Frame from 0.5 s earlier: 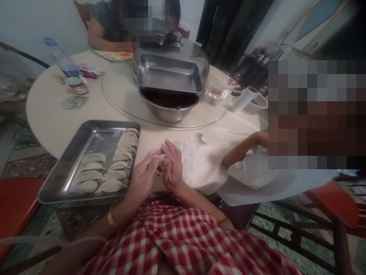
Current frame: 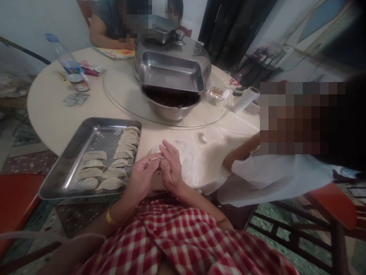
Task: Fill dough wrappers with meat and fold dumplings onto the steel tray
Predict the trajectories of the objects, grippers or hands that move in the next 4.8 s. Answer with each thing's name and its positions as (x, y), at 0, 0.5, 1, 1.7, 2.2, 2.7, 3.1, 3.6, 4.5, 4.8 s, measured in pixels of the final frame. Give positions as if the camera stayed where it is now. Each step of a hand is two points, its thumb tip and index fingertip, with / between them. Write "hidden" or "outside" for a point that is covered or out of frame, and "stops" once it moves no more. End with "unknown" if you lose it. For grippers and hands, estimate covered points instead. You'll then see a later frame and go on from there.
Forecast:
folded dumpling: (158, 160) (161, 160) (156, 160) (104, 145) (100, 148) (101, 149) (102, 149) (99, 148) stops
left hand: (161, 157)/(164, 154) (162, 157)/(165, 154) (158, 157)/(157, 156) (109, 143)/(112, 142) (104, 144)/(109, 145) (101, 146)/(106, 146) (98, 148)/(106, 146) (91, 163)/(95, 164) (88, 175)/(87, 176) (87, 176)/(84, 180)
right hand: (162, 162)/(160, 146) (163, 161)/(164, 144) (175, 168)/(173, 145) (196, 149)/(193, 138) (198, 149)/(194, 140) stops

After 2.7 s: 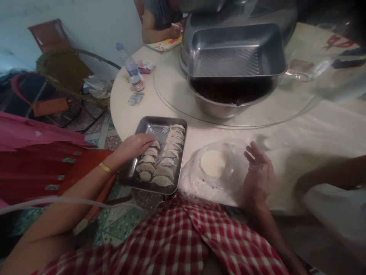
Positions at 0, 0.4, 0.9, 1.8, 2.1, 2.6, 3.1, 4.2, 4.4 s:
left hand: (153, 142)/(157, 141) (151, 144)/(156, 141) (147, 158)/(149, 157) (145, 167)/(145, 166) (145, 167)/(143, 169) (146, 168)/(145, 168) (143, 168)/(143, 168) (145, 142)/(141, 147) (146, 142)/(142, 145)

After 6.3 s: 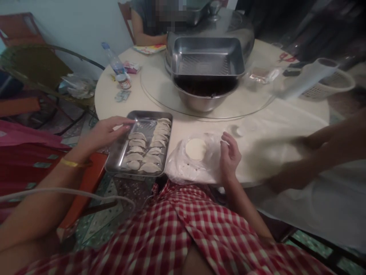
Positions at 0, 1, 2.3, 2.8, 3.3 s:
round dough wrapper: (196, 148) (196, 148) (196, 148) (194, 146) (198, 133)
left hand: (130, 128)/(134, 123) (194, 156)/(194, 153) (192, 149)/(187, 153) (194, 141)/(192, 143) (191, 139)/(198, 141)
right hand: (223, 144)/(221, 138) (210, 150)/(207, 145) (205, 148)/(204, 144) (196, 143)/(195, 142) (198, 122)/(198, 125)

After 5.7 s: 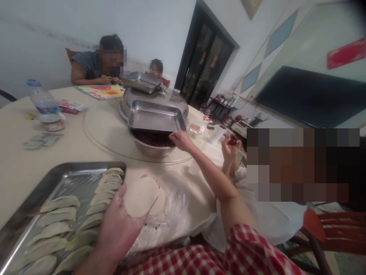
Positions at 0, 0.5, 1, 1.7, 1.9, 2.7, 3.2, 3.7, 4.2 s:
round dough wrapper: hidden hidden (139, 191) (138, 196) (139, 197) (142, 198) (137, 192) stops
metal spoon: hidden (166, 139) (169, 132) (157, 184) (156, 187) (167, 169) (165, 154) (164, 145) (163, 139)
right hand: (171, 137)/(169, 140) (171, 131)/(169, 134) (182, 125)/(181, 128) (180, 177)/(175, 180) (177, 182)/(171, 185) (191, 166)/(185, 166) (160, 133)/(158, 135) (161, 133)/(159, 137) (170, 132)/(168, 134)

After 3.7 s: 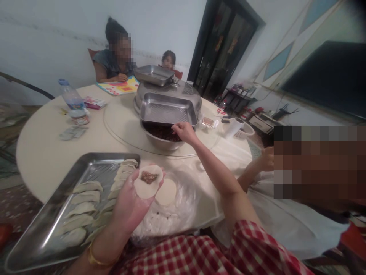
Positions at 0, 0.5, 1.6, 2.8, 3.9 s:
metal spoon: (175, 139) (174, 133) (166, 169) (172, 164) (165, 180)
left hand: (143, 173)/(151, 164) (142, 174)/(152, 166) (138, 174)/(150, 168) (137, 172)/(154, 163) (135, 173)/(152, 166)
right hand: (173, 126)/(170, 130) (181, 125)/(179, 127) (188, 165)/(183, 167) (199, 166)/(191, 165) (193, 181)/(185, 181)

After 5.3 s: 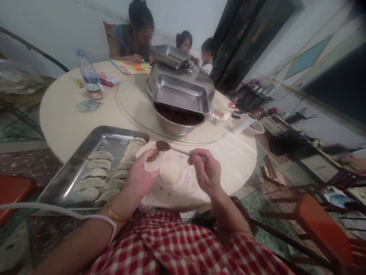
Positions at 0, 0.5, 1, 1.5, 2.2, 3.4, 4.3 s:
round dough wrapper: (152, 157) (154, 156) (154, 156) (154, 156) (154, 156) (170, 168) (170, 172)
metal spoon: (178, 150) (188, 143) (176, 154) (183, 148) (192, 139) hidden hidden
right hand: (195, 157)/(190, 154) (201, 149)/(198, 146) (183, 167)/(182, 162) (196, 159)/(192, 156) (203, 150)/(201, 147) (219, 150)/(217, 147) (199, 179)/(192, 160)

